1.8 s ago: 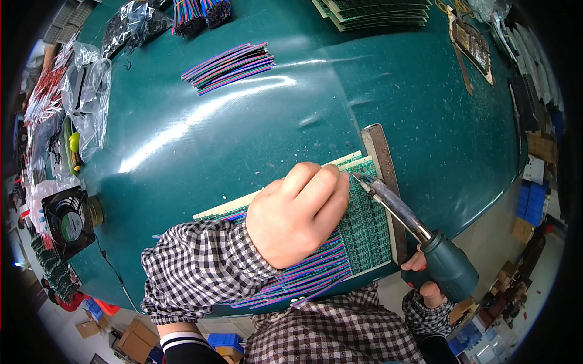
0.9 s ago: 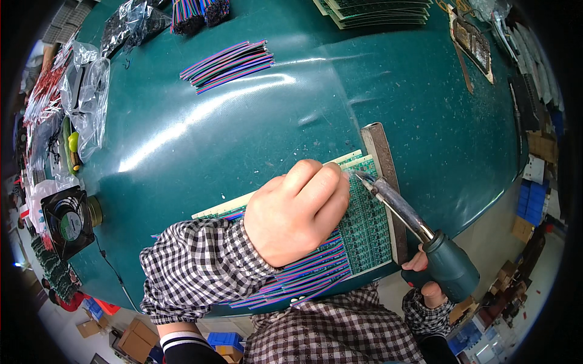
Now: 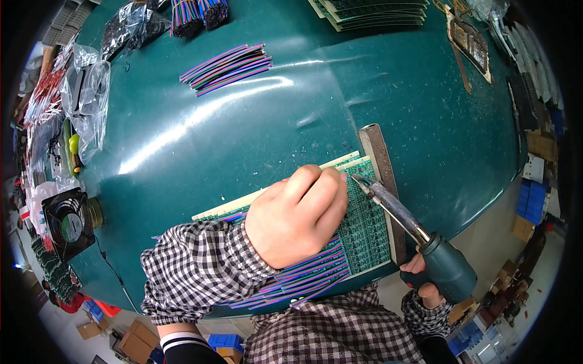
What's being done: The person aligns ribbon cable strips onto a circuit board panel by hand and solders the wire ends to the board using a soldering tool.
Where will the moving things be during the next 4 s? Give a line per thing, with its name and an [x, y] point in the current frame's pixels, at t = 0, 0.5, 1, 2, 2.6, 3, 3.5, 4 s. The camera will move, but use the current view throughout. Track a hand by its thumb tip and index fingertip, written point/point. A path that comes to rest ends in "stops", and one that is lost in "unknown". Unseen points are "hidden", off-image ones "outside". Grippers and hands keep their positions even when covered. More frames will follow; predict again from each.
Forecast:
green soldering gun: [435, 249] [434, 249] [433, 248] [470, 194] [470, 185] [472, 186] [476, 191] [478, 213]
multicolored ribbon cable strip: hidden [345, 175] [345, 176] [316, 181] stops
multicolored ribbon cable strip: hidden hidden hidden hidden hidden [265, 85] [297, 181] [346, 185]
left hand: [322, 207]/[342, 176] [321, 205]/[342, 175] [327, 204]/[336, 177] [294, 215]/[323, 185] [255, 93]/[248, 84] [257, 102]/[249, 95] [298, 186]/[302, 171] [335, 197]/[341, 183]
right hand: [398, 303]/[418, 243] [410, 296]/[406, 265] [408, 296]/[405, 263] [489, 216]/[452, 197] [485, 198]/[452, 184] [486, 199]/[455, 184] [490, 206]/[456, 192] [491, 238]/[458, 212]

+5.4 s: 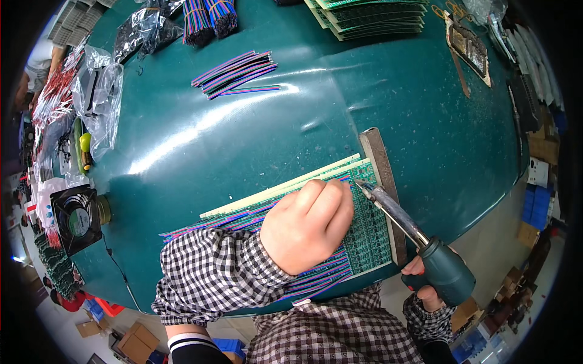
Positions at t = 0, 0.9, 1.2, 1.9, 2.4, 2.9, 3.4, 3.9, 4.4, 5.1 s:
right hand: [409, 297]/[411, 266] [416, 296]/[412, 263] [408, 297]/[410, 266] [407, 297]/[409, 269] [406, 299]/[409, 269] [415, 301]/[423, 252] [409, 297]/[411, 269] [401, 304]/[417, 259] [414, 299]/[411, 271] [405, 299]/[408, 270]

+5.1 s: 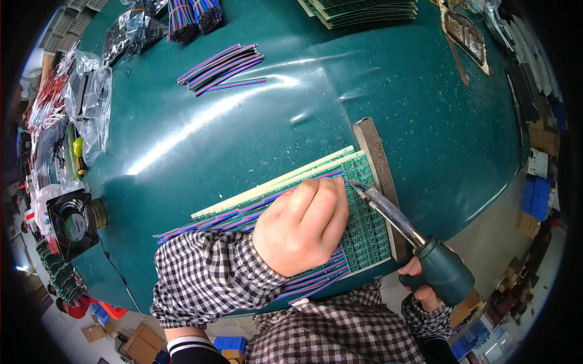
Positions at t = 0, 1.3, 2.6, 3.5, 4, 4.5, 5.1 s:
green soldering gun: [431, 251] [477, 188] [474, 236] [431, 253] stops
multicolored ribbon cable strip: [343, 180] [316, 184] stops
multicolored ribbon cable strip: [237, 83] [240, 93] [340, 187] [344, 188] [344, 188] [345, 187] hidden
left hand: [326, 209]/[335, 182] [234, 99]/[233, 87] [327, 216]/[344, 188] [327, 218]/[344, 191] [328, 220]/[343, 192] [327, 217]/[344, 190] [328, 221]/[339, 192]
right hand: [405, 297]/[408, 265] [489, 207]/[459, 183] [478, 278]/[449, 231] [405, 299]/[408, 265] [411, 300]/[411, 262] [409, 301]/[410, 267] [409, 301]/[408, 269]

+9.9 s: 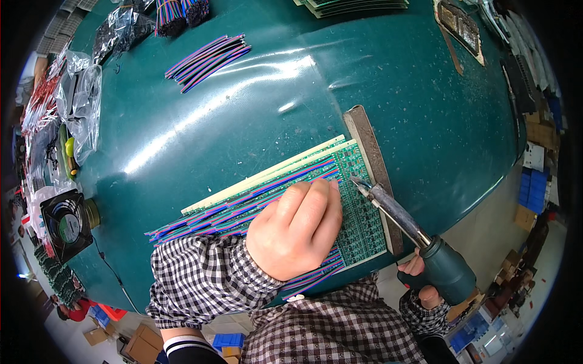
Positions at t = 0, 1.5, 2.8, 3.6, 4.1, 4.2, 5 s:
green soldering gun: [436, 250] [472, 183] [449, 250] [427, 253] [435, 253] [435, 253] [429, 255]
multicolored ribbon cable strip: hidden [254, 127] [341, 187] stops
left hand: [318, 212]/[331, 183] [251, 139]/[255, 120] [323, 217]/[340, 187] [324, 217]/[339, 188] stops
right hand: [404, 305]/[411, 251] [487, 202]/[450, 182] [438, 299]/[425, 251] [405, 298]/[406, 262] [412, 303]/[408, 260] [412, 304]/[409, 261] [404, 301]/[406, 263]

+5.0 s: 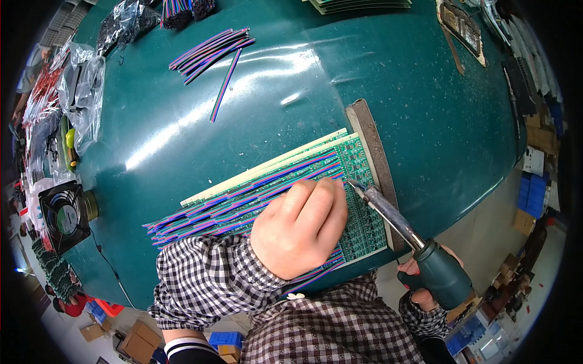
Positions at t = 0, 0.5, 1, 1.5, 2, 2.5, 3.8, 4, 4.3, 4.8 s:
green soldering gun: [430, 254] [433, 253] [430, 255] [428, 254] [434, 255] [430, 255] [461, 232] [478, 184] [471, 178] [474, 178]
multicolored ribbon cable strip: [343, 182] [344, 183] [344, 183] [343, 183] [343, 184] [344, 184] [342, 182] [332, 189] [313, 200] [313, 200]
multicolored ribbon cable strip: [225, 85] [225, 85] [225, 85] [225, 85] [225, 85] [225, 85] [225, 85] [225, 85] [225, 85] [289, 144]
left hand: [324, 211]/[337, 185] [324, 210]/[336, 185] [324, 211]/[336, 184] [322, 214]/[337, 185] [323, 213]/[337, 185] [321, 213]/[337, 183] [324, 210]/[335, 183] [319, 215]/[337, 183] [232, 107]/[229, 91] [279, 156]/[277, 150]
right hand: [405, 300]/[406, 261] [406, 302]/[405, 262] [407, 301]/[403, 264] [407, 299]/[403, 264] [411, 302]/[408, 259] [404, 303]/[407, 264] [467, 278]/[437, 225] [492, 214]/[454, 186] [485, 203]/[452, 180] [490, 202]/[453, 178]

